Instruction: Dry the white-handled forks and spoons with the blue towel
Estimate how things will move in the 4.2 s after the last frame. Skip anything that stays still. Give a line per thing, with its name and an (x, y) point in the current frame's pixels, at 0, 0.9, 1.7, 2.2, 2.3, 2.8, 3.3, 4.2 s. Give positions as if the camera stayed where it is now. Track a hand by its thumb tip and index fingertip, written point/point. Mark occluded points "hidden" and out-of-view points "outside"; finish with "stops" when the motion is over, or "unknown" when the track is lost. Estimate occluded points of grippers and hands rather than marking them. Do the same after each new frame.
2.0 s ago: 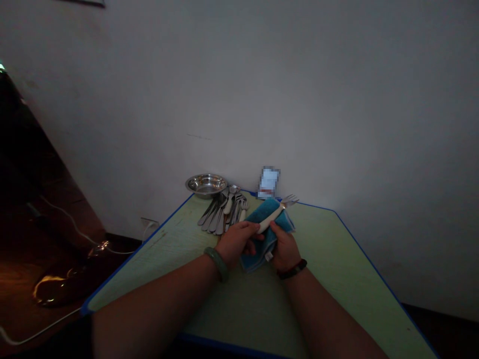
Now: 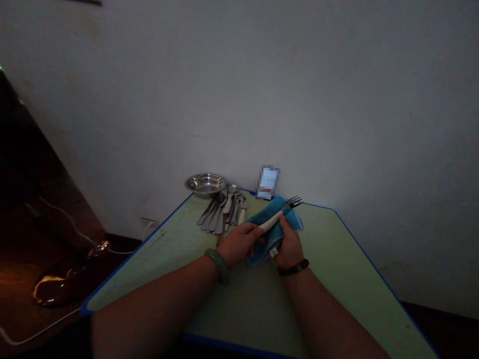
right hand: (281, 219)/(274, 215) (272, 222)/(267, 220) (274, 220)/(269, 219) (280, 218)/(275, 213) (281, 217)/(276, 213) (287, 215)/(283, 211) stops

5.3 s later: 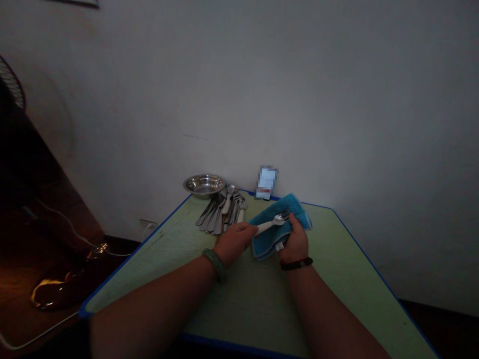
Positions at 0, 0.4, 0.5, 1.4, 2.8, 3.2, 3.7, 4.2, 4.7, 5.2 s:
left hand: (257, 227)/(256, 238) (258, 228)/(258, 238) (258, 228)/(258, 239) (258, 232)/(256, 244) (259, 231)/(258, 240) (254, 226)/(255, 240) (260, 240)/(267, 241) (263, 236)/(270, 226) (262, 240)/(270, 225) (261, 233)/(267, 222)
right hand: (289, 214)/(285, 209) (287, 214)/(283, 211) (286, 215)/(283, 211) (284, 216)/(281, 214) (288, 214)/(281, 216) (284, 215)/(276, 214) (286, 214)/(279, 219) (286, 215)/(279, 217) (291, 214)/(280, 213) (294, 214)/(280, 213)

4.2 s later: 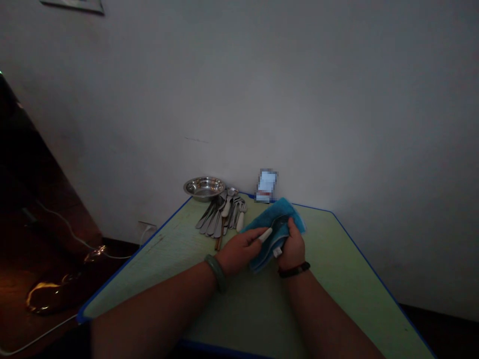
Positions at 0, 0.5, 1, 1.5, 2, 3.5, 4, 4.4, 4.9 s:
blue towel: (275, 229) (277, 227) (280, 227) (278, 228) (275, 230) (282, 231) (285, 228) (286, 226) (273, 235)
left hand: (264, 240)/(271, 230) (263, 244)/(271, 229) (262, 237)/(268, 226) (260, 234)/(268, 223) (261, 239)/(266, 225) (262, 236)/(256, 239) stops
right hand: (287, 218)/(279, 221) (292, 217)/(281, 216) (294, 218)/(281, 217) (290, 218)/(279, 219) (291, 218)/(276, 214) (297, 218)/(288, 215) (303, 218)/(294, 213) (305, 219)/(295, 214) (285, 219)/(276, 218)

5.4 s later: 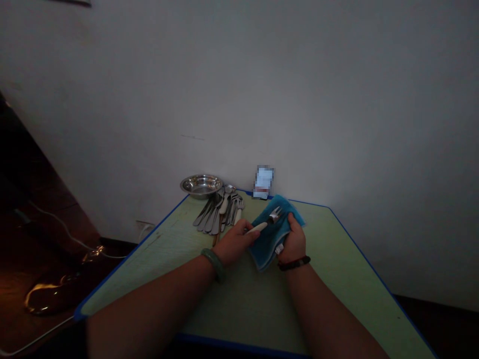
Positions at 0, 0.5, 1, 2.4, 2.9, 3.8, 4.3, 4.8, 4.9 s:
blue towel: (273, 229) (277, 228) (279, 227) (281, 224) (282, 224) (275, 228) (270, 231) (274, 229) (276, 227)
left hand: (259, 231)/(253, 236) (259, 231)/(253, 237) (259, 232)/(254, 237) (257, 231)/(257, 234) (257, 231)/(257, 231) (258, 230)/(258, 229) (257, 228)/(255, 224) stops
right hand: (285, 214)/(278, 214) (289, 213)/(280, 212) (292, 213)/(283, 211) (296, 213)/(287, 209) (297, 213)/(288, 209) (288, 212)/(277, 210) (282, 214)/(273, 213) (288, 213)/(279, 212) (290, 213)/(280, 211)

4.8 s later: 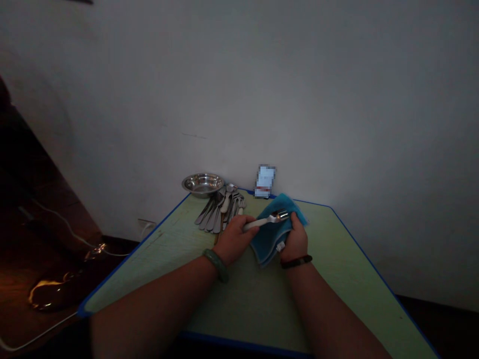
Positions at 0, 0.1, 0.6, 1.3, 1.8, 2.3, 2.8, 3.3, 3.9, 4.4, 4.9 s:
right hand: (290, 213)/(280, 212) (292, 212)/(282, 210) (300, 212)/(291, 208) (294, 212)/(283, 210) (296, 212)/(289, 211) (300, 212)/(293, 210) (297, 212)/(289, 211) (296, 213)/(287, 214) (293, 212)/(284, 214) (298, 213)/(290, 212) (295, 212)/(284, 210)

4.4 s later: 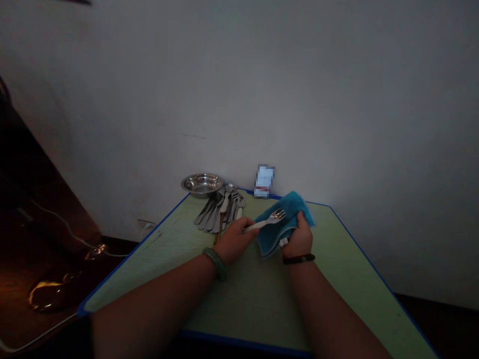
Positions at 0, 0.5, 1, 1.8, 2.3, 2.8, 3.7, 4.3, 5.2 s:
blue towel: (281, 222) (277, 222) (279, 221) (268, 228) (274, 226) stops
right hand: (298, 212)/(290, 211) (295, 211)/(284, 209) (299, 212)/(290, 210) (283, 212)/(273, 214) (289, 212)/(277, 212) (294, 212)/(283, 212) stops

